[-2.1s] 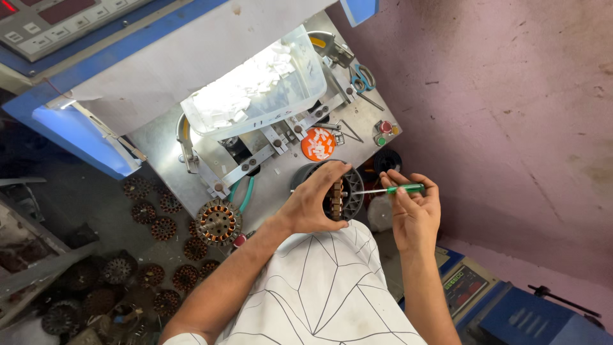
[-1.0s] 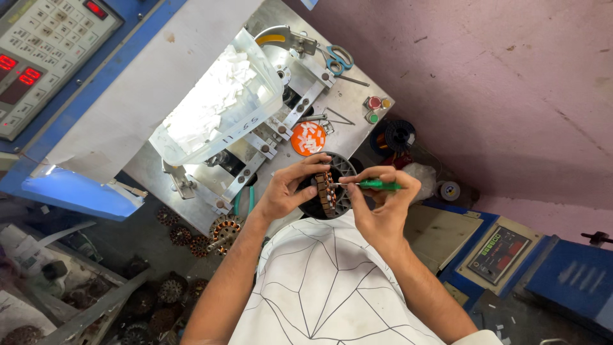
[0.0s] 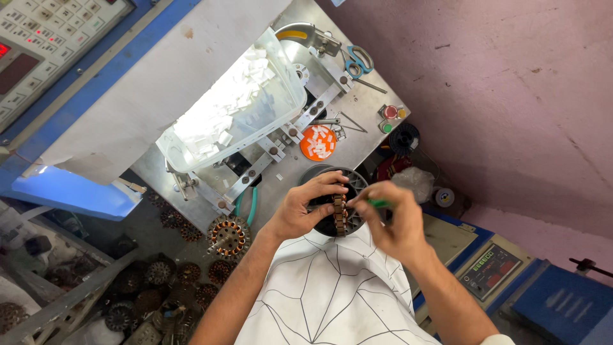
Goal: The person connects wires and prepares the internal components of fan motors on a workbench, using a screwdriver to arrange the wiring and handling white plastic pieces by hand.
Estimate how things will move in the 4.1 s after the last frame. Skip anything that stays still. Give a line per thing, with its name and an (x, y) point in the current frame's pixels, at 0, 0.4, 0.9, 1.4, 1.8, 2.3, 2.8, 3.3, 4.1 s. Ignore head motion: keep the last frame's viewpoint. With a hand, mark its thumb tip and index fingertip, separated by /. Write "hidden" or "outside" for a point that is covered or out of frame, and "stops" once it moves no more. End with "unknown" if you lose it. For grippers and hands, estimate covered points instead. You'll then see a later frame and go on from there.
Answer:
green-handled screwdriver: (372, 203) (353, 158) hidden hidden hidden (370, 135) (364, 184) (358, 238) hidden
copper-wound stator with shaft: (339, 211) (341, 208) (335, 206) (332, 198) (332, 198) (332, 198) (332, 198) (332, 198) (336, 206)
small white plastic piece: hidden hidden hidden hidden hidden hidden (343, 237) (339, 232) (342, 207)
left hand: (334, 210)/(344, 192) (349, 235)/(344, 191) (346, 227)/(342, 181) (305, 202)/(292, 179) (285, 181)/(279, 178) (273, 188)/(274, 181) (339, 242)/(336, 233) (332, 233)/(333, 228) (332, 215)/(339, 194)
right hand: (360, 204)/(375, 193) (331, 130)/(327, 130) (324, 139)/(310, 134) (320, 143)/(321, 135) (330, 137)/(325, 130) (353, 133)/(351, 125) (351, 232)/(349, 229) (344, 231)/(344, 227) (346, 214)/(347, 209)

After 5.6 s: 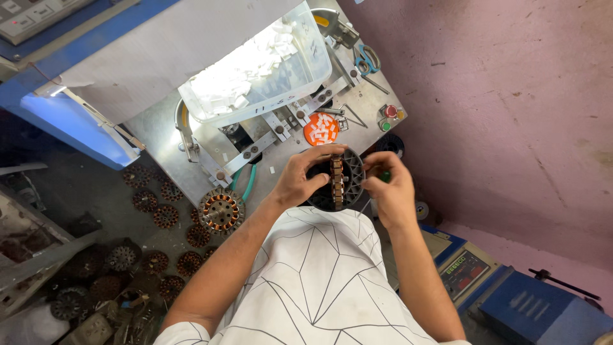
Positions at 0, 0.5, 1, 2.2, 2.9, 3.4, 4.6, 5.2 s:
green-handled screwdriver: (381, 178) (389, 192) (369, 211) (434, 200) (415, 241) (388, 238) (374, 204) (367, 201)
small white plastic piece: (272, 170) (272, 170) hidden hidden (277, 166) (350, 222) (353, 184) (352, 185)
left hand: (327, 178)/(342, 150) (344, 212)/(348, 151) (331, 187)/(345, 164) (288, 162)/(283, 157) (276, 168)/(276, 166) (347, 224)/(351, 212) (339, 190)/(353, 170) (339, 187)/(354, 169)
right hand: (363, 183)/(367, 161) (373, 191)/(411, 183) (355, 204)/(383, 221) (412, 190)/(451, 203) (395, 233)/(387, 223) (358, 229)/(362, 221) (357, 189)/(361, 183) (353, 192)/(356, 184)

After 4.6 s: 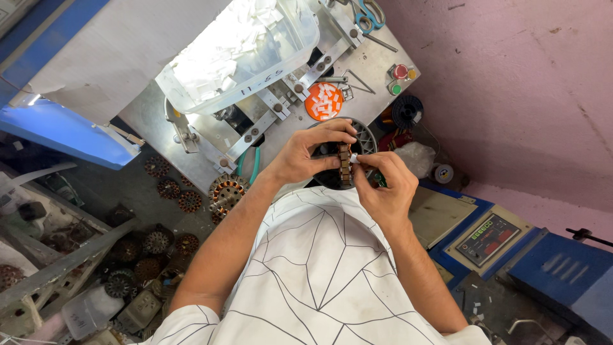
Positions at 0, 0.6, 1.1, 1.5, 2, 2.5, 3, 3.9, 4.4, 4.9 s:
green-handled screwdriver: (376, 178) (369, 175) (374, 157) (383, 147) (374, 148) (408, 158) (390, 189) (394, 139) (389, 145) (374, 82)
left hand: (339, 166)/(352, 143) (338, 163)/(352, 142) (339, 159)/(350, 143) (341, 165)/(351, 139) (341, 159)/(349, 137) (357, 188)/(367, 131) (340, 167)/(356, 136) (341, 158)/(353, 137) stops
right hand: (358, 164)/(361, 156) (354, 167)/(356, 158) (354, 164)/(357, 156) (355, 160)/(357, 154) (356, 160)/(359, 148) (412, 154)/(435, 146) (372, 180)/(408, 199) (377, 148)/(408, 128) (373, 150)/(406, 135) (370, 86)/(362, 81)

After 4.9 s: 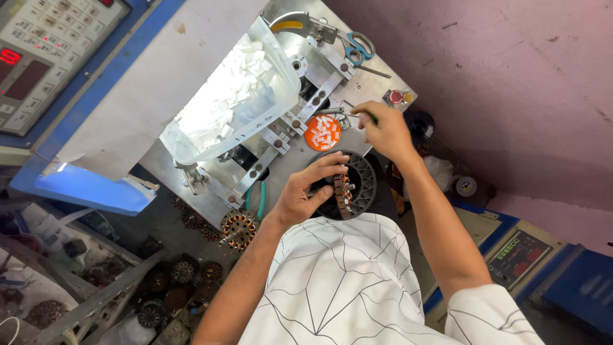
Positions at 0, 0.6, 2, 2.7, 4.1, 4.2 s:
green-handled screwdriver: (364, 113) (360, 109) (399, 226) hidden (385, 176) (385, 175)
copper-wound stator with shaft: (342, 190) (345, 188) (345, 188) (349, 194) (356, 191) (357, 191)
small white plastic piece: hidden hidden (374, 214) (353, 196) hidden hidden
left hand: (333, 190)/(344, 172) (289, 201)/(293, 192) (369, 215)/(369, 212) (338, 202)/(350, 179) (346, 199)/(352, 178) (348, 200)/(351, 177)
right hand: (361, 117)/(353, 114) (330, 125)/(335, 122) (382, 219)/(380, 215) (359, 202)/(359, 194) (359, 190)/(362, 182) (361, 191)/(364, 183)

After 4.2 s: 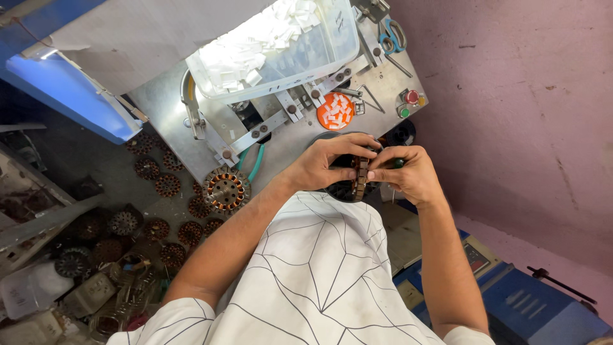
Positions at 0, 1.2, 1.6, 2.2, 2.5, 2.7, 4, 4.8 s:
green-handled screwdriver: (397, 166) (423, 188) (415, 210) (409, 189) (428, 179) (418, 165) (379, 104) (399, 142)
left hand: (359, 179)/(372, 157) (368, 204)/(387, 144) (364, 179)/(386, 147) (364, 182)/(380, 160) (357, 174)/(377, 156) (359, 174)/(375, 156) (359, 164)/(375, 153) (354, 161)/(370, 142)
right hand: (368, 175)/(374, 169) (433, 186)/(453, 185) (394, 199)/(438, 217) (395, 187)/(428, 200) (406, 177)/(449, 174) (398, 166)/(433, 149) (348, 104)/(351, 104) (345, 100)/(352, 98)

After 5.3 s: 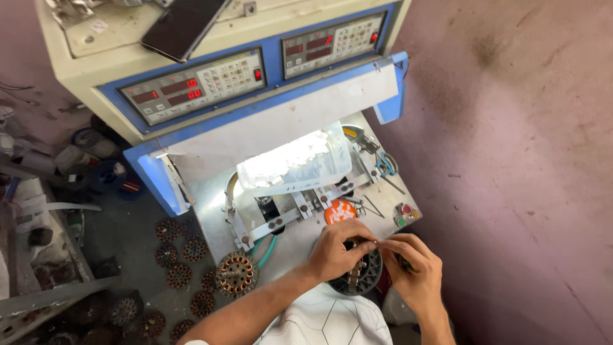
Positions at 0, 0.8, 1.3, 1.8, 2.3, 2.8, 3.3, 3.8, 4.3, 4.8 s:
green-handled screwdriver: (403, 262) (392, 290) (388, 288) (387, 274) (397, 268) (395, 275) (411, 286) (390, 293) (409, 271) (392, 271)
copper-wound stator with shaft: (355, 271) (365, 257) (364, 262) (363, 263) (363, 265) (363, 257) (366, 260) (365, 267) (366, 268) (368, 260)
small white plastic piece: (375, 243) (373, 266) (371, 263) hidden hidden hidden hidden hidden hidden hidden
left hand: (374, 247)/(373, 239) (353, 260)/(364, 242) (358, 268)/(373, 249) (358, 262)/(372, 250) (358, 269)/(372, 249) (360, 277)/(370, 229) (361, 282)/(378, 245) (358, 272)/(374, 252) (360, 265)/(376, 250) (362, 259)/(376, 246)
right hand: (383, 249)/(381, 241) (377, 271)/(380, 266) (373, 270)/(377, 264) (368, 272)/(372, 265) (368, 271)/(373, 265) (380, 269)/(388, 250) (394, 279)/(434, 280) (379, 283)/(406, 296) (390, 266)/(426, 259) (381, 266)/(400, 265)

